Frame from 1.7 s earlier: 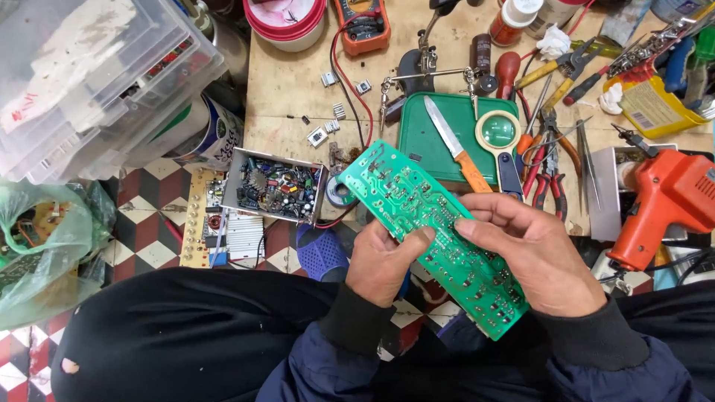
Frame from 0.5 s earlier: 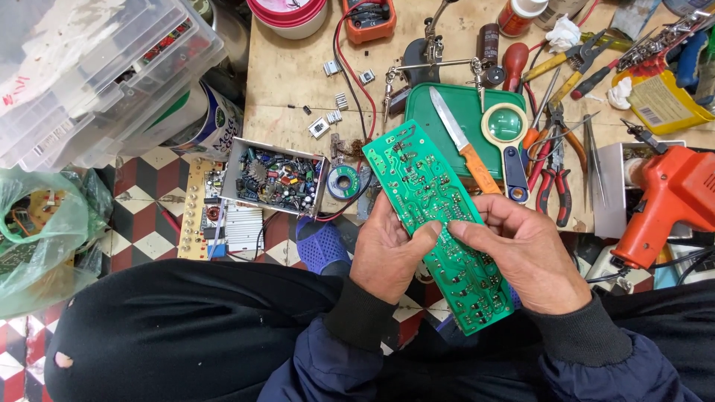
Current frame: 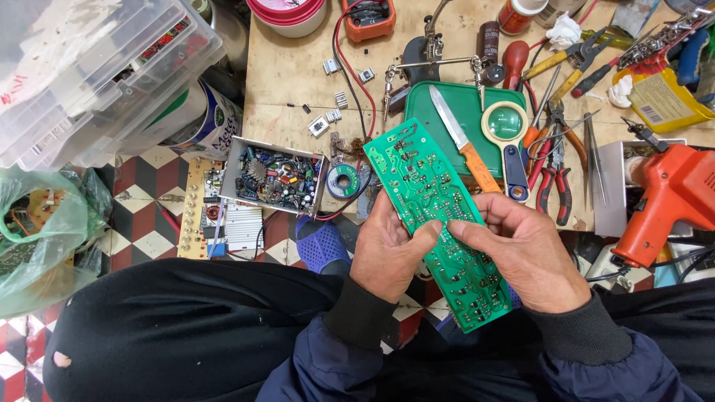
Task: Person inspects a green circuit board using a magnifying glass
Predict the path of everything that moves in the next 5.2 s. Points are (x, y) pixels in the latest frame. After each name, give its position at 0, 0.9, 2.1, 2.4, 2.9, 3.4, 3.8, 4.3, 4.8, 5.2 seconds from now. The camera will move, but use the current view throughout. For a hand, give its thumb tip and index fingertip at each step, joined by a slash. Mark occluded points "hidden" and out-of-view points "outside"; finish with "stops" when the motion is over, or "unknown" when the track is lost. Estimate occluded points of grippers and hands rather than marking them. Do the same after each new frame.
left hand: (435, 231)/(422, 182) (427, 232)/(421, 183) (436, 238)/(424, 184) (433, 239)/(425, 185) (441, 246)/(393, 169) (440, 243)/(401, 170) (435, 239)/(404, 170) stops

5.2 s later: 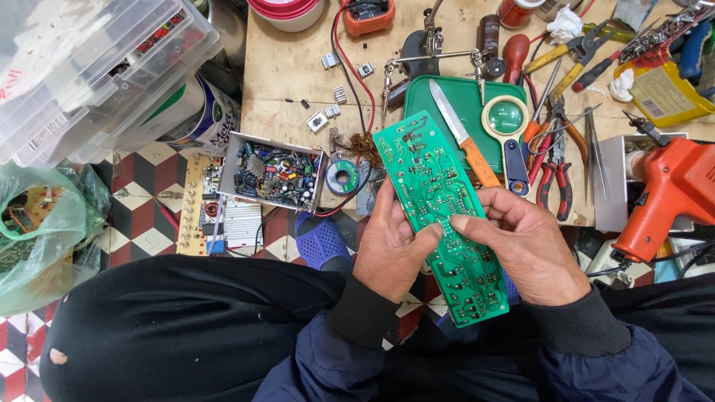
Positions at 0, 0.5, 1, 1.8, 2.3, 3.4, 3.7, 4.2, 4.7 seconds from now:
green circuit board: (441, 218) (441, 221) (440, 219) (437, 233) (444, 199) (444, 186) (433, 184) (407, 178) (406, 174)
orange soldering gun: (670, 185) (670, 185) (670, 185) (670, 185) (699, 184) outside outside (609, 279) (602, 278)
left hand: (435, 236)/(407, 166) (431, 227)/(418, 180) (431, 227)/(418, 180) (413, 215)/(424, 202) (425, 180)/(436, 166) (439, 207)/(430, 136) (430, 204)/(419, 135) (412, 192)/(374, 133) (408, 191)/(373, 134)
right hand: (462, 228)/(457, 210) (460, 230)/(455, 212) (464, 230)/(455, 209) (461, 230)/(450, 206) (657, 207)/(670, 200) outside (617, 292)/(699, 228) (511, 292)/(514, 279) (504, 291)/(510, 277)

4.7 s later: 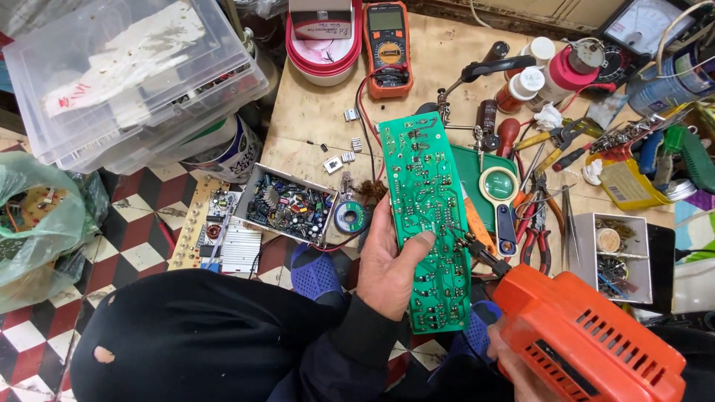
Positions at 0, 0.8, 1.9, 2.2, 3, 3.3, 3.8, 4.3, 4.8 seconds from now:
orange soldering gun: (581, 333) (568, 327) (564, 323) (563, 323) (561, 321) (561, 321) (561, 320) (570, 322) (584, 321)
left hand: (431, 236)/(401, 182) (428, 240)/(413, 189) (433, 237)/(410, 190) (429, 243)/(415, 194) (426, 243)/(415, 196) (426, 242)/(415, 195) (431, 236)/(410, 192) (425, 242)/(415, 195) (425, 238)/(416, 195)
right hand: (498, 338)/(503, 324) (489, 333)/(498, 320) (488, 330)/(506, 316) (488, 330)/(501, 320) (487, 331)/(505, 315) (488, 330)/(497, 324) (489, 329)/(496, 323) (495, 329)/(500, 322) (501, 324)/(506, 320)

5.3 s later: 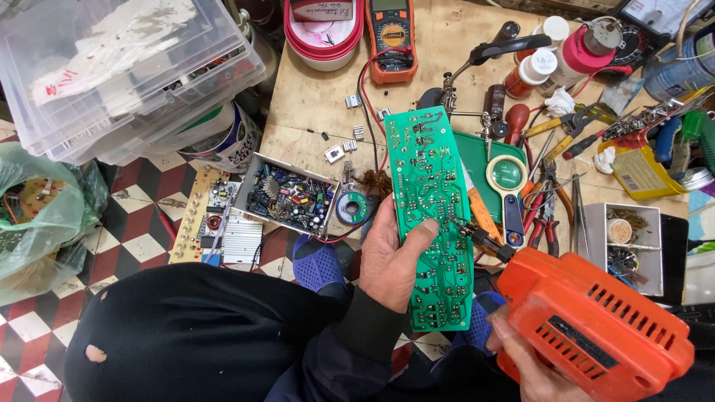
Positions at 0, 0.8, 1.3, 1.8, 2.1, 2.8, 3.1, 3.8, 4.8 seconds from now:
green circuit board: (431, 217) (434, 216) (433, 216) (426, 227) (447, 234) (461, 229) (458, 230) (450, 239) (438, 232)
orange soldering gun: (588, 318) (577, 314) (582, 320) (688, 299) outside (667, 243) (665, 239) (667, 248) outside
left hand: (429, 230)/(419, 186) (433, 231)/(423, 186) (432, 231)/(422, 186) (425, 234)/(423, 199) (445, 238)/(443, 205) (458, 236)/(454, 199) (458, 237)/(454, 204) (447, 240)/(446, 207) (438, 238)/(437, 213)
right hand: (503, 321)/(509, 314) (504, 332)/(576, 282) (502, 325)/(504, 328) (626, 304)/(614, 293) (696, 269)/(663, 273) (653, 237)/(637, 231) (673, 271)/(694, 276) (632, 259)/(636, 287) (679, 283)/(671, 285)

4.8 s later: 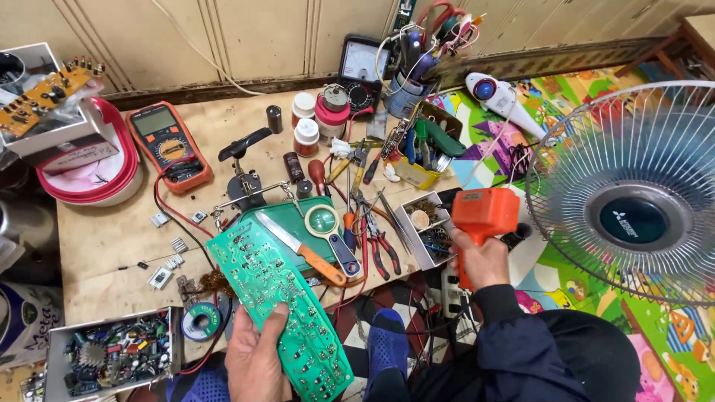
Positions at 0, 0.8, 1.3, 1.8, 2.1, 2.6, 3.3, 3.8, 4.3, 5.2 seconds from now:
orange soldering gun: (484, 217) (486, 218) (437, 299) (414, 304) (409, 305) (408, 305) (405, 305) (405, 305) (422, 280) (468, 226)
left hand: (280, 313)/(271, 291) (287, 313)/(279, 296) (271, 318)/(255, 288) (268, 318)/(251, 290) (270, 319)/(254, 290) (271, 320)/(256, 291) (273, 319)/(258, 291) (272, 320)/(257, 292) (270, 320)/(257, 291) (277, 322)/(267, 292)
right hand: (458, 235)/(458, 237) (458, 237)/(466, 250) (408, 350)/(396, 301) (383, 346)/(373, 311) (380, 349)/(371, 308) (379, 348)/(371, 315) (378, 349)/(370, 310) (373, 351)/(365, 285) (405, 316)/(399, 266) (449, 228)/(438, 236)

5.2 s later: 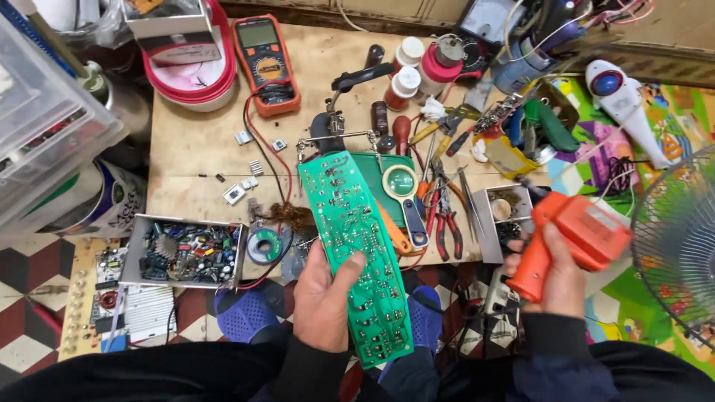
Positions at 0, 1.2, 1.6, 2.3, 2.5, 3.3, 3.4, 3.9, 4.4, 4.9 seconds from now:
green circuit board: (359, 257) (364, 255) (354, 252) (348, 251) (350, 251) (376, 242) (377, 242) (376, 240) (335, 247) (318, 253)
orange soldering gun: (573, 233) (530, 222) stops
magnifying glass with cream rim and blue handle: (404, 195) (404, 195) (404, 195) (404, 195) (404, 195) (404, 195) (404, 195) (404, 195) (410, 192) (482, 176)
left hand: (356, 263)/(351, 230) (360, 264)/(353, 230) (349, 261)/(339, 229) (346, 261)/(335, 227) (347, 264)/(336, 227) (307, 264)/(304, 233) (313, 267)/(310, 230) (332, 251)/(342, 227) (306, 251)/(310, 243) (297, 266)/(290, 251)
right hand: (551, 229)/(530, 233) (409, 270)/(403, 246) (383, 271)/(382, 248) (380, 268)/(378, 244) (382, 269)/(379, 245) (410, 254)/(405, 231) (411, 253)/(406, 229) (411, 253)/(404, 228) (405, 210)/(430, 199) (475, 200)/(469, 190)

